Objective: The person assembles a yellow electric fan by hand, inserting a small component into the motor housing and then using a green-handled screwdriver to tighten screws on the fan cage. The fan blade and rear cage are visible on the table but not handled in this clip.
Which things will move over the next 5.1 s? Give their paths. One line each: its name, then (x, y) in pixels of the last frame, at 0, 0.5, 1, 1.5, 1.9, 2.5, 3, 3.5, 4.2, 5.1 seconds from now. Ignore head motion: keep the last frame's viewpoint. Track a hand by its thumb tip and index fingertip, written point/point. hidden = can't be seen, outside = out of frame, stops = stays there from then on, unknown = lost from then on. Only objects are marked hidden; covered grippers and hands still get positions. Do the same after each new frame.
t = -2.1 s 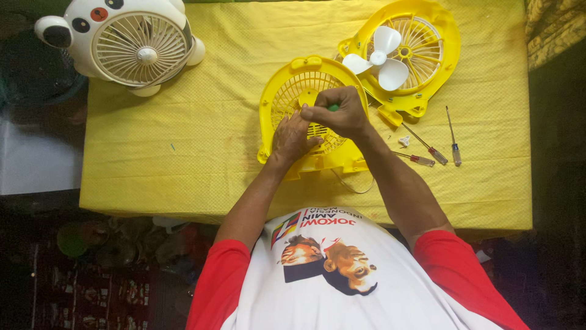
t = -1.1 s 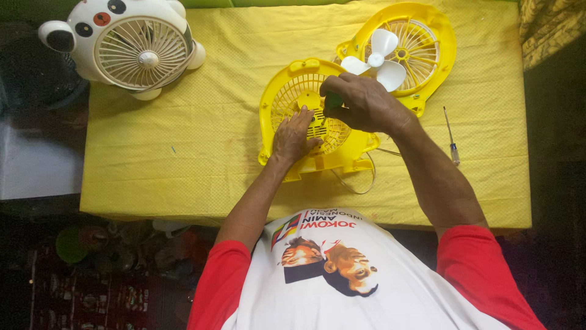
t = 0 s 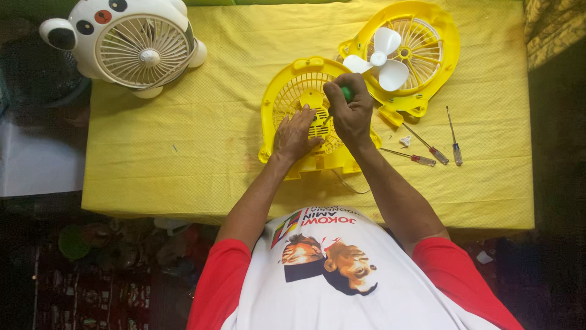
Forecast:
right hand: (325, 87)/(332, 89) (316, 86)/(323, 89) (314, 92)/(327, 109) (313, 105)/(343, 88) (330, 121)/(334, 107) (320, 104)/(327, 80) (320, 109)/(324, 80) (324, 110)/(324, 82) (330, 113)/(324, 91) (327, 112)/(326, 83)

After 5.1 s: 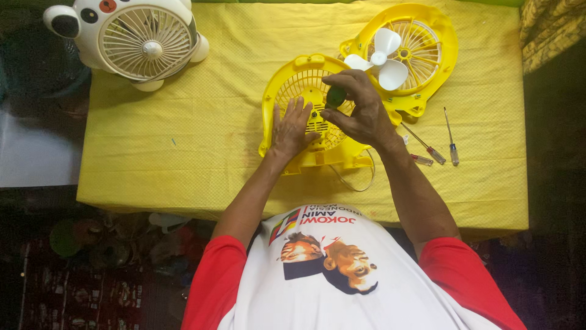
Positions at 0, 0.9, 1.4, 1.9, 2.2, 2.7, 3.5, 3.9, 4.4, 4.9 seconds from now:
green-handled screwdriver: (334, 99) (338, 97) (331, 96) (317, 95) (313, 91) (309, 98) (311, 100) (315, 98) (315, 97) (313, 101)
left hand: (318, 138)/(310, 102) (301, 134)/(300, 119) (297, 116)/(298, 94) (296, 119)/(301, 108) (296, 121)/(298, 100) (297, 122)/(307, 102) (283, 112)/(262, 84) stops
right hand: (330, 111)/(330, 81) (329, 103)/(335, 74) (326, 102)/(332, 73) (312, 104)/(315, 73) (307, 101)/(310, 70) (295, 111)/(305, 82) (296, 105)/(298, 92) (289, 97)/(306, 105) (291, 97)/(302, 90) (290, 105)/(310, 112)

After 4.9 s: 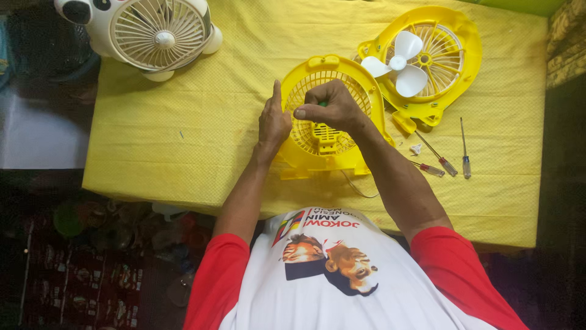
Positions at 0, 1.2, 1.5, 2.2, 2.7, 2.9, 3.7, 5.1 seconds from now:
right hand: (299, 108)/(318, 116) (306, 95)/(316, 96) (297, 104)/(310, 112) (298, 100)/(307, 111) (305, 94)/(317, 96) (302, 98)/(313, 107) (308, 93)/(316, 100) (311, 87)/(324, 92)

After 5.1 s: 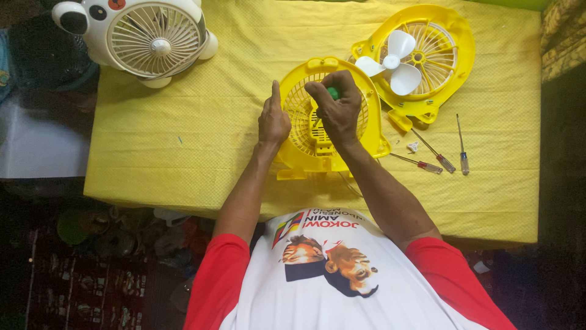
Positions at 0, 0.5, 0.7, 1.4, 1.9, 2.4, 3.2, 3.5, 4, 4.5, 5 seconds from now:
green-handled screwdriver: (330, 97) (322, 103) (326, 98) (325, 108) (313, 102) (318, 104) (324, 93) (320, 98) (319, 107) (329, 104) (330, 108)
left hand: (282, 112)/(272, 81) (284, 111)/(274, 80) (284, 111)/(273, 80) (282, 111)/(274, 81) (284, 113)/(272, 82) (284, 112)/(274, 81) (284, 111)/(275, 81) (287, 111)/(276, 82) (288, 114)/(279, 84) (289, 114)/(280, 85) (293, 116)/(284, 86)
right hand: (309, 85)/(321, 90) (301, 97)/(310, 113) (306, 94)/(312, 108) (306, 95)/(311, 109) (296, 107)/(306, 93) (294, 97)/(311, 101) (296, 98)/(326, 85) (302, 97)/(312, 87) (307, 122)/(310, 111) (315, 104)/(321, 95) (310, 123)/(324, 117)

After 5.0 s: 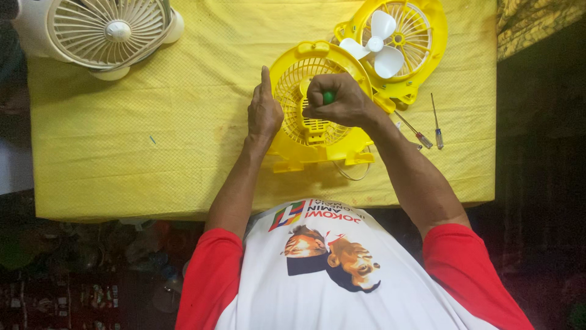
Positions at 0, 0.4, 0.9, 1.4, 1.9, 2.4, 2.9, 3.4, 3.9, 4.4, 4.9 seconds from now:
right hand: (305, 115)/(321, 108) (306, 103)/(337, 95) (315, 124)/(320, 112) (311, 88)/(324, 78) (299, 118)/(319, 113) (315, 82)/(321, 87) (299, 98)/(316, 94) (316, 88)/(332, 81) (313, 116)/(318, 105) (301, 102)/(335, 96) (322, 113)/(337, 99)

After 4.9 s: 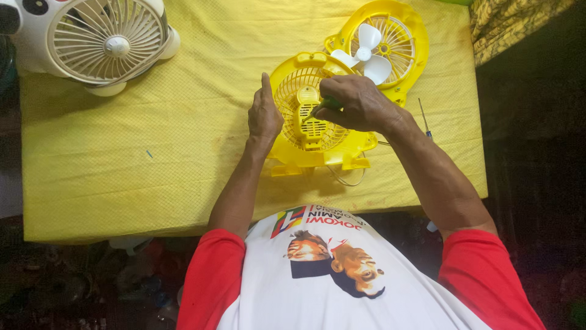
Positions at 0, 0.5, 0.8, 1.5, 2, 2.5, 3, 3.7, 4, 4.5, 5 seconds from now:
green-handled screwdriver: (325, 105) (330, 91) (325, 97) (330, 97) (324, 103) (321, 110) (330, 91) (324, 104) (335, 103) (329, 97) (330, 105)
right hand: (318, 114)/(332, 99) (314, 86)/(325, 80) (300, 99)/(317, 103) (309, 89)/(318, 100) (304, 108)/(330, 93) (314, 125)/(320, 118) (321, 97)/(330, 76) (299, 106)/(311, 105) (310, 100)/(337, 91) (304, 98)/(332, 87) (308, 98)/(318, 105)

